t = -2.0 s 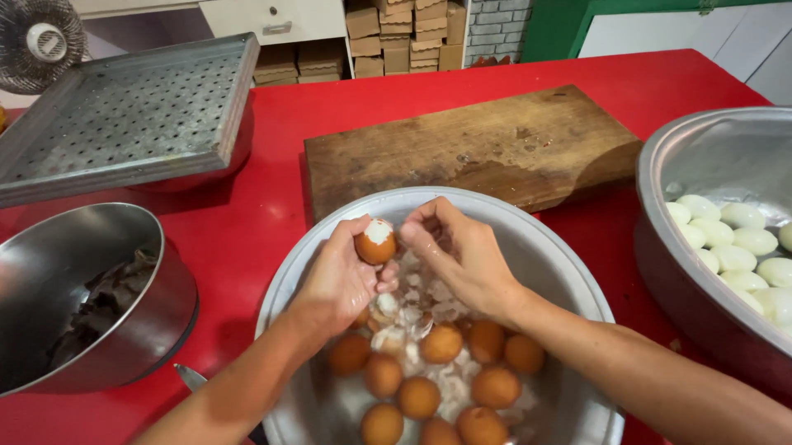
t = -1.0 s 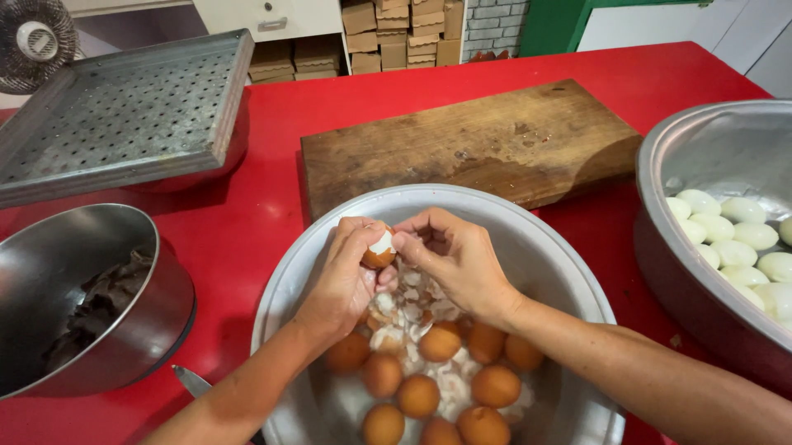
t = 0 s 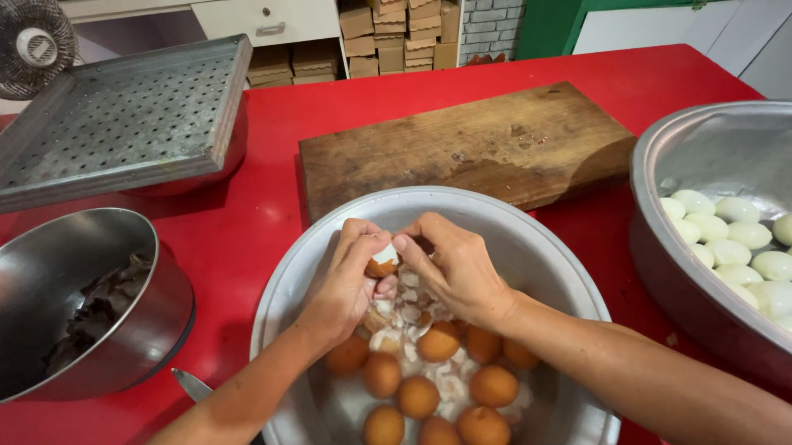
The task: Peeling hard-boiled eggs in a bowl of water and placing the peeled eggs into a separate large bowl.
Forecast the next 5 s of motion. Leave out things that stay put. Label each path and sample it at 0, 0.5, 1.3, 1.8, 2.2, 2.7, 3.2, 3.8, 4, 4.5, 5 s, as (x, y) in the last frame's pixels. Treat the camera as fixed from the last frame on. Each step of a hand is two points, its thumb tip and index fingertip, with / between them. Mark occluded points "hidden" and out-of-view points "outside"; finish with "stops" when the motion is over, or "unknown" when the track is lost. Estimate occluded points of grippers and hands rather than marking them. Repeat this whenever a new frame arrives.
hard-boiled brown egg: (381, 257) (380, 268) (381, 267) (383, 266) (384, 263) (382, 266) (378, 258) (379, 263) (382, 265) (375, 259) (377, 241)
left hand: (384, 233)/(379, 235) (392, 241)/(384, 255) (379, 231)/(391, 246) (383, 231)/(394, 251) (380, 226)/(389, 243) (372, 219)/(390, 246) (364, 219)/(385, 242) (363, 222)/(376, 248) (376, 229)/(380, 252) (364, 232)/(376, 245) (379, 227)/(378, 223)
right hand: (399, 238)/(404, 241) (422, 276)/(430, 281) (396, 251)/(396, 255) (394, 248)/(397, 245) (406, 243)/(400, 242) (387, 256)/(394, 251) (392, 248)/(397, 246) (398, 244)/(398, 248) (397, 246)/(401, 249) (395, 255)/(401, 267) (390, 247)/(396, 246)

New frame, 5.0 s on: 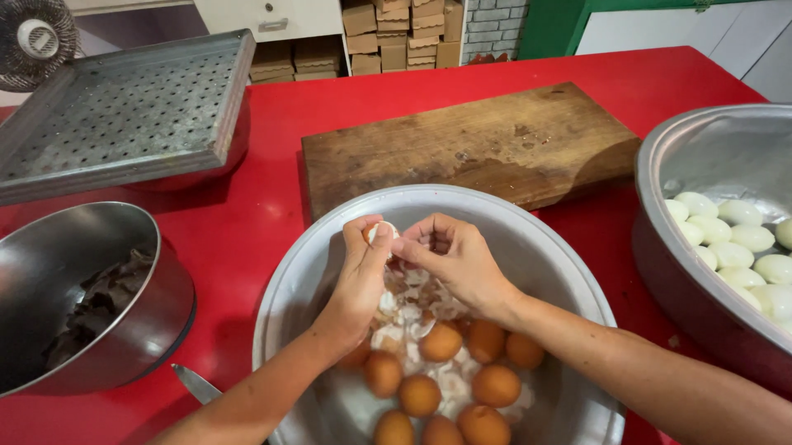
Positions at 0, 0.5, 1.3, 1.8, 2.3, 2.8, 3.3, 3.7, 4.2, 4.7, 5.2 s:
left hand: (382, 226)/(381, 221) (376, 222)/(377, 220) (387, 221)/(374, 224) (388, 218)/(374, 223) (380, 223)/(378, 231) (387, 233)/(382, 210) (386, 231)/(384, 211) (390, 227)/(393, 210) (388, 237)/(385, 218) (385, 230)/(389, 219) (387, 230)/(395, 227)
right hand: (393, 246)/(399, 245) (392, 253)/(396, 229) (401, 252)/(402, 250) (400, 249)/(404, 246) (420, 292)/(437, 292) (403, 235)/(405, 236) (410, 227)/(406, 231) (411, 227)/(409, 231) (409, 238)/(410, 234) (400, 244)/(401, 244) (407, 240)/(413, 241)

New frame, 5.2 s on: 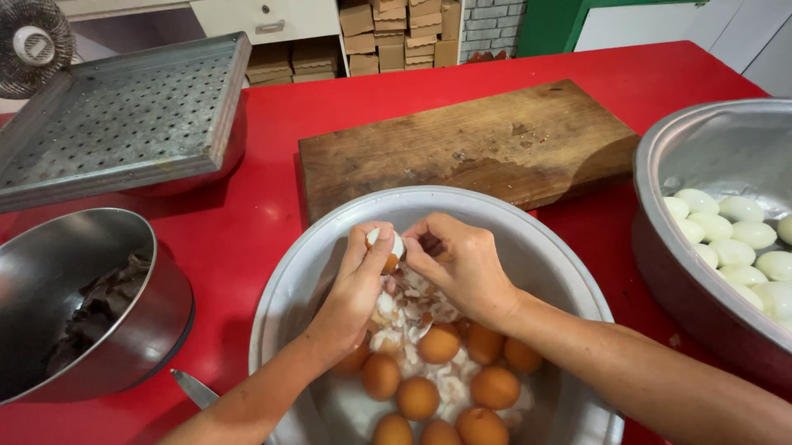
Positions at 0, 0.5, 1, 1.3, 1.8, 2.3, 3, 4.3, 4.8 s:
left hand: (384, 232)/(392, 229) (382, 227)/(390, 230) (383, 237)/(389, 239) (380, 227)/(374, 238) (376, 230)/(383, 223) (369, 225)/(380, 219) (386, 225)/(392, 231) (384, 230)/(388, 229) (384, 232)/(398, 239)
right hand: (404, 241)/(410, 243) (390, 248)/(395, 236) (416, 232)/(418, 230) (408, 296)/(424, 292) (396, 252)/(403, 243) (395, 244)/(402, 242) (400, 242)/(400, 240) (408, 253)/(405, 239) (401, 236)/(396, 230)

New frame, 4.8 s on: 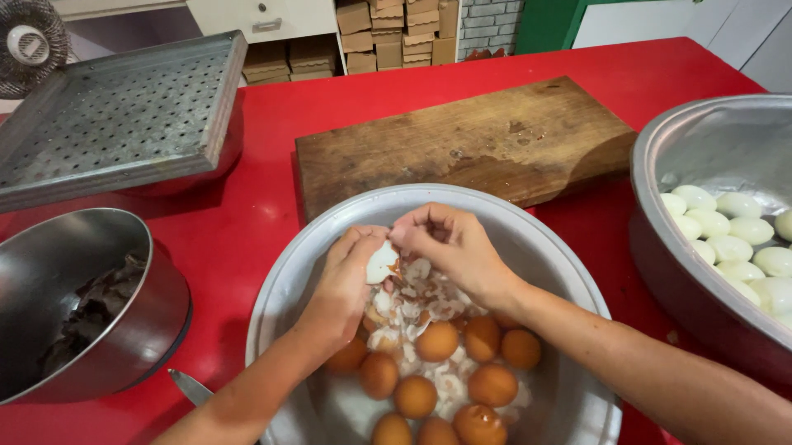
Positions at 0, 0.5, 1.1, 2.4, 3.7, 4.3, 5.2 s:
left hand: (380, 232)/(394, 239) (378, 235)/(392, 239) (378, 225)/(384, 223) (386, 231)/(397, 249) (377, 221)/(384, 226) (399, 232)/(391, 234) (378, 222)/(387, 231)
right hand: (396, 236)/(392, 230) (406, 248)/(405, 239) (393, 255)/(397, 237) (410, 238)/(404, 231) (385, 244)/(392, 224) (407, 239)/(404, 232) (401, 245)/(399, 232)

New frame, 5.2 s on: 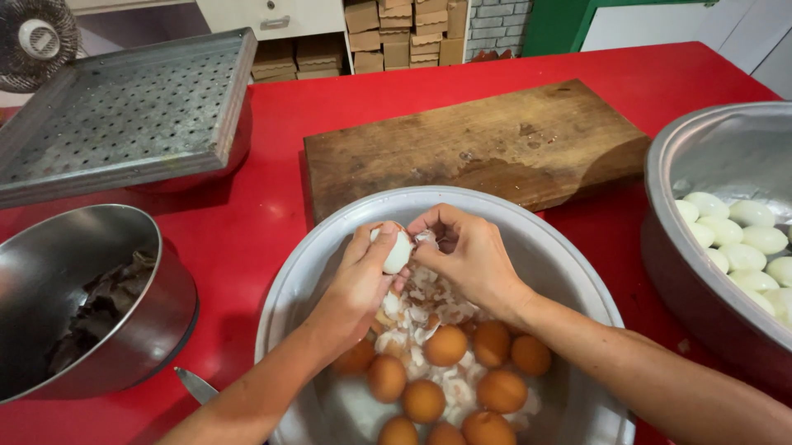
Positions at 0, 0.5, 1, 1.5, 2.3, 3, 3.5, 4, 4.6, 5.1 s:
hard-boiled brown egg: (392, 248) (391, 251) (394, 252) (394, 273) (395, 255) (394, 248) (393, 252) (400, 284) (393, 247) (394, 249)
left hand: (392, 223)/(400, 233) (395, 221)/(401, 232) (394, 218)/(402, 236) (413, 283)/(404, 267) (410, 271)/(412, 241) (408, 266)/(409, 228) (396, 236)/(401, 239) (413, 304)/(408, 269) (409, 270)/(404, 233) (411, 272)/(406, 233)
right hand: (415, 247)/(412, 234) (405, 244)/(406, 233) (420, 241)/(414, 235) (424, 284)/(403, 268) (413, 260)/(408, 239) (433, 225)/(424, 219) (415, 238)/(406, 233) (414, 311)/(408, 289) (416, 256)/(415, 236) (424, 243)/(422, 243)

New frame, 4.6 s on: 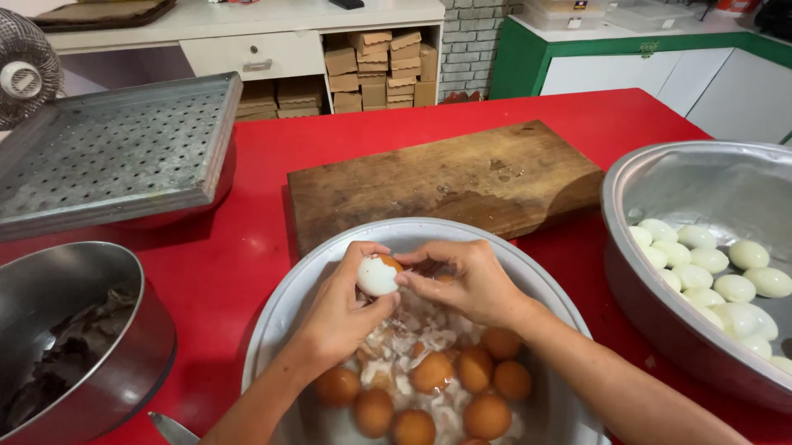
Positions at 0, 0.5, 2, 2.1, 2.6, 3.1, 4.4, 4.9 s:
right hand: (401, 282)/(399, 263) (409, 269)/(406, 269) (401, 289)/(394, 267) (403, 289)/(392, 267) (410, 274)/(411, 272) (416, 256)/(431, 263) (405, 273)/(404, 277) (402, 281)/(395, 272)

